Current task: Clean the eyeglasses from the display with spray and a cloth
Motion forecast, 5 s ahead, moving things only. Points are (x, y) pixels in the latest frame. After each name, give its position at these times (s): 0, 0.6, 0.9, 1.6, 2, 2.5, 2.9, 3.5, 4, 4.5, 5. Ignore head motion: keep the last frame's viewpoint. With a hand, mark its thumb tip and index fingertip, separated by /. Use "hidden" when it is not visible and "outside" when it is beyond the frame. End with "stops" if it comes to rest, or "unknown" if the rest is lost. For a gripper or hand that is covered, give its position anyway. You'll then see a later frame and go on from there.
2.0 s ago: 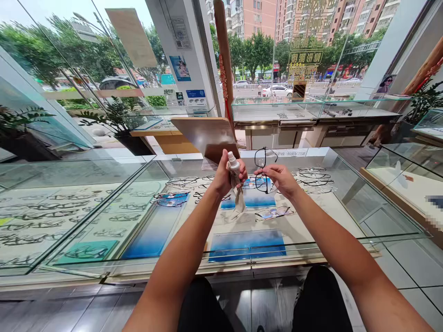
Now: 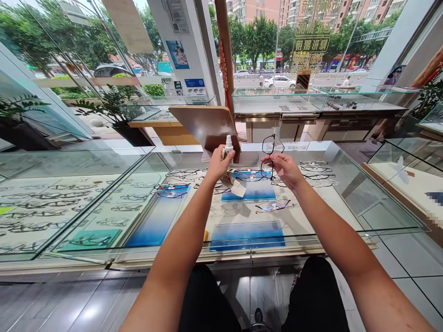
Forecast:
black-framed eyeglasses: (268, 157) (266, 157) (266, 158) (272, 154) (268, 142) (254, 105) (263, 101) (262, 102) (264, 100) (260, 102) (262, 104)
beige cleaning cloth: hidden (235, 186) (235, 186) (224, 176) (235, 155) (240, 151) (250, 148) (261, 144) (263, 148) (249, 146) (254, 153)
right hand: (270, 157)/(268, 160) (268, 157)/(266, 161) (268, 157)/(265, 161) (274, 153)/(272, 157) (272, 140)/(267, 143) (256, 107)/(249, 109) (264, 102)/(259, 105) (267, 97)/(259, 106) (269, 96)/(259, 105) (262, 102)/(254, 109) (261, 100)/(253, 107)

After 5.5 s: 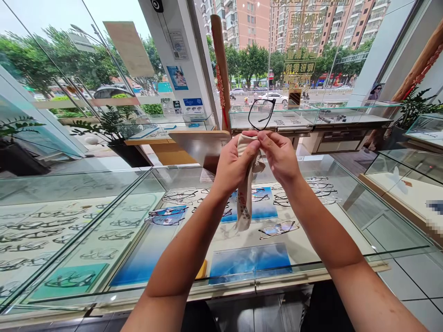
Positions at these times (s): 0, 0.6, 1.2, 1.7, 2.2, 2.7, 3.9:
black-framed eyeglasses: (259, 133) (257, 133) (263, 129) (250, 151) (250, 153) (252, 152) (264, 152)
beige cleaning cloth: (246, 178) (252, 165) (246, 164) (241, 166) (239, 173) (240, 168) (225, 156)
left hand: (261, 140)/(259, 138) (267, 149)/(262, 143) (242, 131)/(242, 148) (236, 128)/(241, 141) (247, 135)/(243, 143) (254, 146)/(247, 145) (260, 159)/(243, 124)
right hand: (259, 133)/(250, 135) (260, 130)/(250, 134) (266, 128)/(257, 133) (248, 154)/(247, 159) (248, 155)/(249, 163) (250, 153)/(250, 161) (263, 147)/(264, 159)

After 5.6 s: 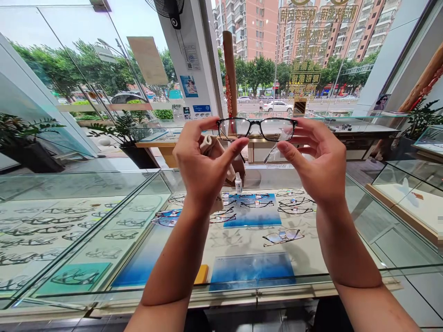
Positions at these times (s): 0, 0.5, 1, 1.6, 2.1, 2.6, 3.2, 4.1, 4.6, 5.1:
beige cleaning cloth: (214, 155) (215, 154) (215, 154) (215, 153) (217, 153) (214, 152) (215, 153) (221, 154) stops
right hand: (279, 146)/(288, 120) (283, 142)/(291, 117) (282, 143)/(286, 122) (274, 147)/(278, 131) (275, 147)/(278, 131) (274, 147)/(277, 133) (275, 147)/(278, 132) (285, 141)/(293, 113) (280, 148)/(290, 116) (303, 124)/(289, 119)

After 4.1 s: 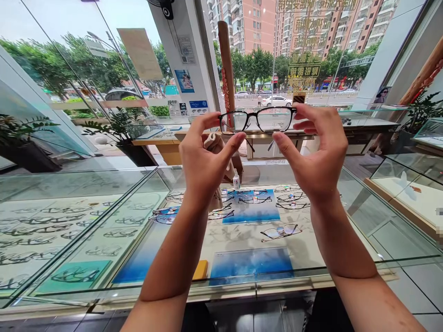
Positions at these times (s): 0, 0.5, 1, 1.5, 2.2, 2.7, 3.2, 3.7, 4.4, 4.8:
black-framed eyeglasses: (253, 119) (249, 120) (255, 124) (258, 126) (257, 127) (252, 114) (263, 127) (273, 142) (257, 213) (257, 212)
beige cleaning cloth: (216, 150) (216, 151) (217, 152) (217, 153) (225, 165) (237, 197) (232, 202) (194, 222) (235, 180) (217, 199)
left hand: (247, 138)/(225, 116) (245, 135)/(218, 110) (249, 143)/(212, 113) (252, 145)/(218, 115) (250, 140)/(219, 117) (239, 121)/(251, 138) (258, 134)/(266, 154) (257, 162)/(241, 174) (244, 186)/(243, 188) (251, 195)/(254, 196)
right hand: (281, 135)/(289, 105) (276, 143)/(285, 108) (299, 117)/(286, 112) (300, 117)/(287, 113) (295, 119)/(287, 123) (275, 137)/(271, 125) (269, 145)/(270, 140) (283, 152)/(285, 152) (260, 212)/(260, 214) (259, 213)/(258, 215)

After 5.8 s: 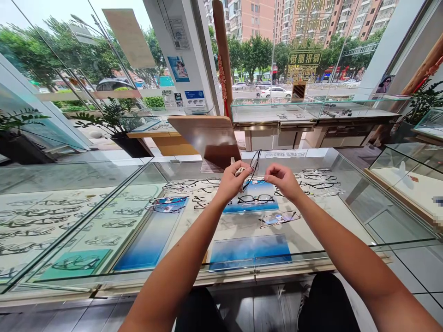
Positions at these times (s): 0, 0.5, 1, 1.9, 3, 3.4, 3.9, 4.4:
thin dark-rimmed eyeglasses: (252, 171) (260, 172) (262, 173) (263, 177) (268, 178) (261, 168) (258, 167) (263, 166)
left hand: (253, 168)/(250, 172) (262, 174)/(258, 177) (262, 174)/(259, 178) (264, 177)/(261, 181) (269, 185)/(264, 183) (262, 174)/(257, 172) (259, 171)/(256, 170) (264, 175)/(259, 173)
right hand: (263, 177)/(267, 179) (265, 176)/(268, 176) (269, 168)/(270, 168) (269, 170)/(272, 172) (270, 168)/(273, 171) (259, 177)/(261, 179) (280, 158)/(279, 160) (270, 171)/(284, 153)

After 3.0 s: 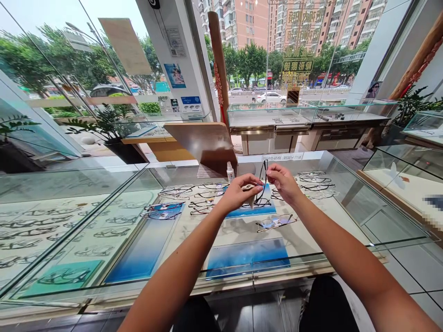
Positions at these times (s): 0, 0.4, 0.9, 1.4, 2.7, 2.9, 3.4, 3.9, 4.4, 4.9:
small white spray bottle: (230, 172) (230, 172) (230, 172) (230, 172) (230, 172) (230, 172) (230, 172) (231, 173) (209, 155) (237, 165)
beige cleaning cloth: (211, 190) (211, 190) (211, 190) (211, 190) hidden hidden (229, 196) (230, 195) (217, 197) (228, 210)
thin dark-rimmed eyeglasses: (262, 183) (255, 173) (254, 172) (259, 171) (281, 163) stops
left hand: (265, 188)/(261, 187) (258, 178)/(253, 176) (255, 175)/(253, 174) (260, 179)/(255, 177) (240, 169)/(233, 168) (226, 174)/(222, 171) (232, 175)/(230, 171) (237, 180)/(235, 168) (217, 157)/(201, 149) (239, 172)/(234, 161)
right hand: (266, 172)/(269, 174) (255, 181)/(257, 183) (276, 162)/(275, 164) (266, 175)/(279, 157) (267, 167)/(263, 169) (267, 167)/(263, 170) (267, 166)/(263, 169) (266, 165)/(263, 171) (270, 162)/(266, 167) (270, 163)/(266, 168)

